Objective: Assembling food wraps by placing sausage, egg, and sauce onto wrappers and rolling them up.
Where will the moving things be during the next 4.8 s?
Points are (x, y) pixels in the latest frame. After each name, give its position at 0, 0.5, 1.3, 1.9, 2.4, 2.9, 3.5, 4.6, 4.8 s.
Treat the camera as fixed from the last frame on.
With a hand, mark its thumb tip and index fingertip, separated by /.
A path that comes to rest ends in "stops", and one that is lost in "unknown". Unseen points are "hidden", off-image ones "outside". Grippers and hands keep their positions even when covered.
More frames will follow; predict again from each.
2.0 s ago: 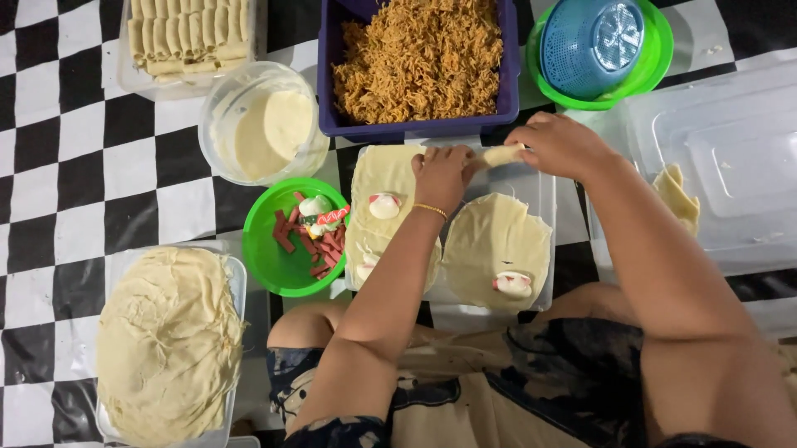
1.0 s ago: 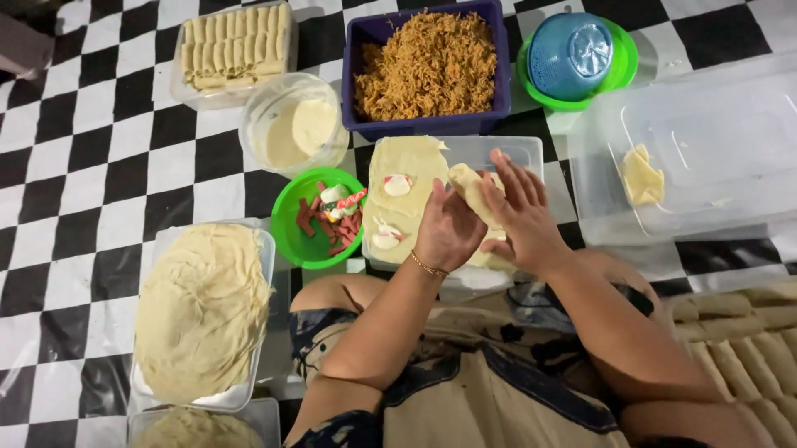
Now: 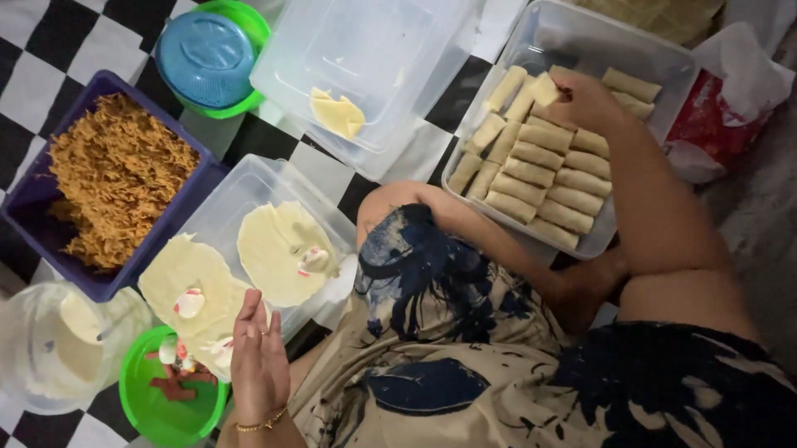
rolled pale wrap: (545, 90) (520, 104) hidden hidden hidden hidden hidden hidden hidden
wrapper with egg and sausage filling: (286, 253) (286, 253) (264, 264) (264, 272) (250, 281) stops
spare wrapper scrap: (336, 113) (336, 113) (336, 113) (343, 114) (289, 229) (263, 220) hidden (336, 94) (336, 94)
small torn wrapper patch: hidden hidden hidden hidden hidden hidden (337, 98) (282, 235) (277, 240)
left hand: (252, 326)/(254, 296) (270, 327)/(262, 313) (311, 286)/(298, 290) (300, 297)/(293, 291) (278, 214)/(268, 205) (234, 220)/(248, 218) (340, 75)/(325, 85) (292, 246)/(277, 235) (278, 246)/(274, 248)
right hand: (552, 111)/(556, 99) (556, 132)/(561, 123) (322, 274)/(327, 267) (337, 107)/(330, 90) (265, 197)/(257, 188) (262, 226)/(260, 213) (326, 110)/(344, 69) (296, 241)/(272, 229) (287, 232)/(278, 233)

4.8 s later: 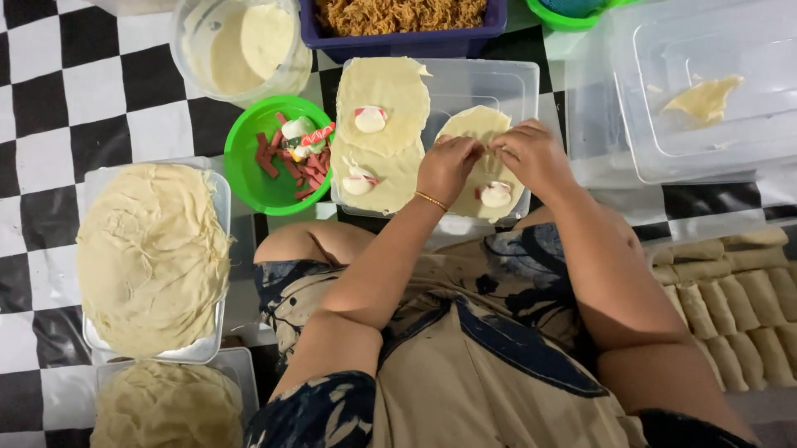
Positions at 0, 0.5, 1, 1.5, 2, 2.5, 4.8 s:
wrapper with egg and sausage filling: (483, 168) (482, 157) (482, 159) (484, 160) (487, 160) (479, 157) (433, 156)
left hand: (482, 154)/(479, 151) (480, 189)/(488, 170) (480, 200)/(481, 177) (480, 211)/(478, 176) (478, 217)/(474, 175) (482, 201)/(474, 195) (455, 169)/(455, 166)
right hand: (499, 151)/(494, 145) (520, 169)/(506, 168) (511, 173)/(493, 172) (519, 163)/(510, 161) (521, 159)/(534, 162) (513, 210)/(519, 206) (514, 172)/(483, 156)

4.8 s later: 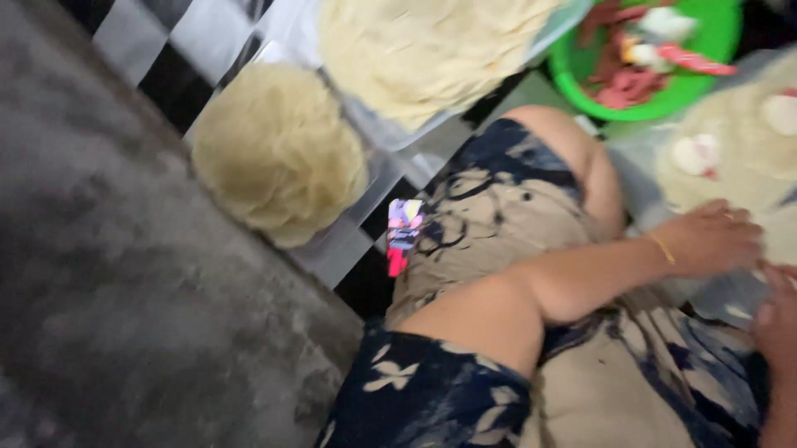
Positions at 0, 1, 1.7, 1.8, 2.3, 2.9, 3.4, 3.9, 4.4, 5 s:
wrapper with egg and sausage filling: (775, 236) outside outside outside outside outside outside outside outside outside
left hand: (741, 256)/(744, 252) (778, 360)/outside (767, 346)/(781, 333) (781, 346)/(789, 326) outside/(795, 316) outside outside outside (753, 319)/(784, 295) outside
right hand: (766, 311)/(763, 267) outside outside outside outside outside outside outside (796, 354)/outside outside

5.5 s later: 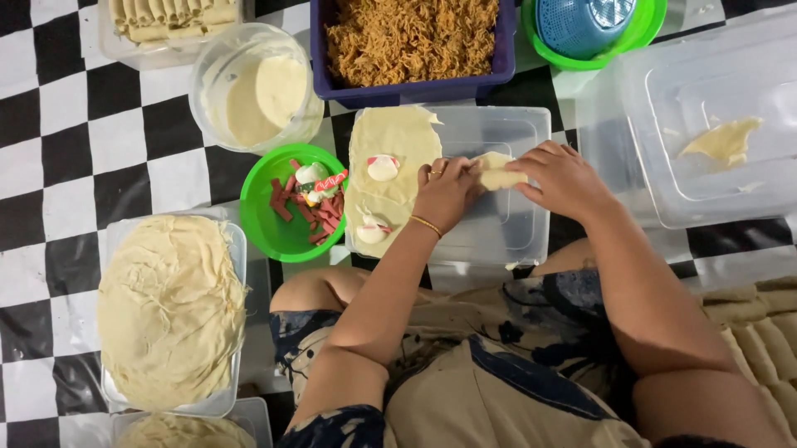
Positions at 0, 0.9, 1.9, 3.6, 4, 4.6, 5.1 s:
wrapper with egg and sausage filling: (498, 172) (504, 148) (488, 211) hidden hidden hidden hidden
wrapper with egg and sausage filling: (394, 153) (394, 153) (394, 153) (394, 153) (408, 159) stops
left hand: (480, 192)/(478, 170) (478, 173)/(491, 135) (418, 227)/(488, 185) (361, 174)/(357, 165) (381, 201)/(374, 196) (388, 179)/(376, 152) (370, 194)/(367, 190)
right hand: (519, 186)/(514, 170) (513, 151)/(509, 123) (482, 248)/(521, 180) unknown

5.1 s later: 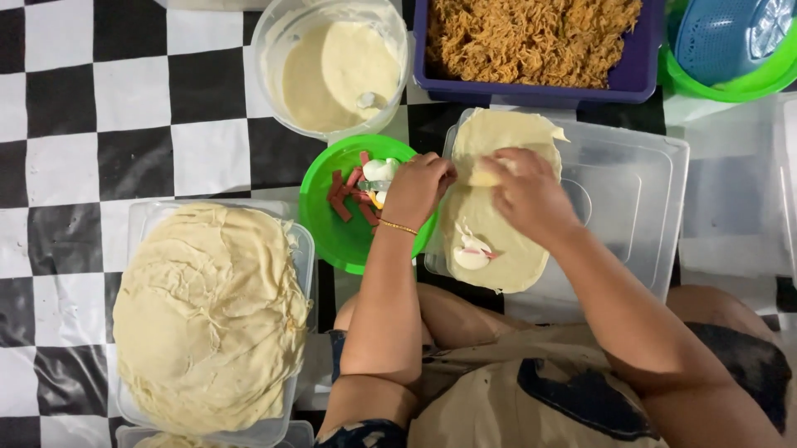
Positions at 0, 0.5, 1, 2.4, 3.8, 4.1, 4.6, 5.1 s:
wrapper with egg and sausage filling: (503, 149) (517, 156) (505, 155) (539, 171) (506, 156) stops
spare wrapper scrap: hidden hidden hidden outside (570, 245) stops
left hand: (454, 179)/(451, 175) (484, 189)/(485, 180) (483, 199)/(488, 171) (540, 206)/(539, 188) (534, 213)/(543, 184) (489, 166)/(494, 162) (484, 185)/(487, 161) (488, 188)/(492, 161)
right hand: (501, 190)/(488, 161) (543, 189)/(539, 181) (520, 192)/(515, 165) outside (561, 215)/(560, 198) (516, 168)/(512, 146) (514, 185)/(509, 164) (525, 152)/(539, 147)

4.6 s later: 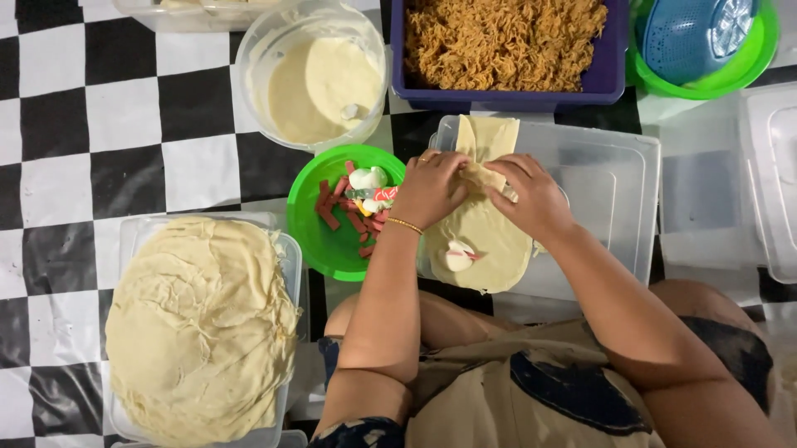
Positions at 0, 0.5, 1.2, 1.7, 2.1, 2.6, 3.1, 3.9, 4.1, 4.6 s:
wrapper with egg and sausage filling: (486, 158) (484, 158) (488, 158) (487, 146) (493, 135) (495, 124) (489, 119) (535, 195) (569, 237) (716, 296)
left hand: (465, 189)/(467, 165) (470, 192)/(472, 165) (468, 194)/(467, 176) (474, 158)/(466, 147) (475, 132)/(477, 115) (480, 126)/(480, 116) (473, 117)/(472, 109) (519, 189)/(544, 159) (551, 231)/(583, 194) (653, 288)/(712, 252)
right hand: (493, 187)/(487, 167) (503, 155)/(516, 150) (496, 187)/(497, 167) (494, 156)/(496, 153) (512, 134)/(506, 128) (505, 135)/(498, 118) (506, 119)/(502, 108) (548, 188)/(538, 163) (646, 277)/(627, 185) (686, 302)/(696, 254)

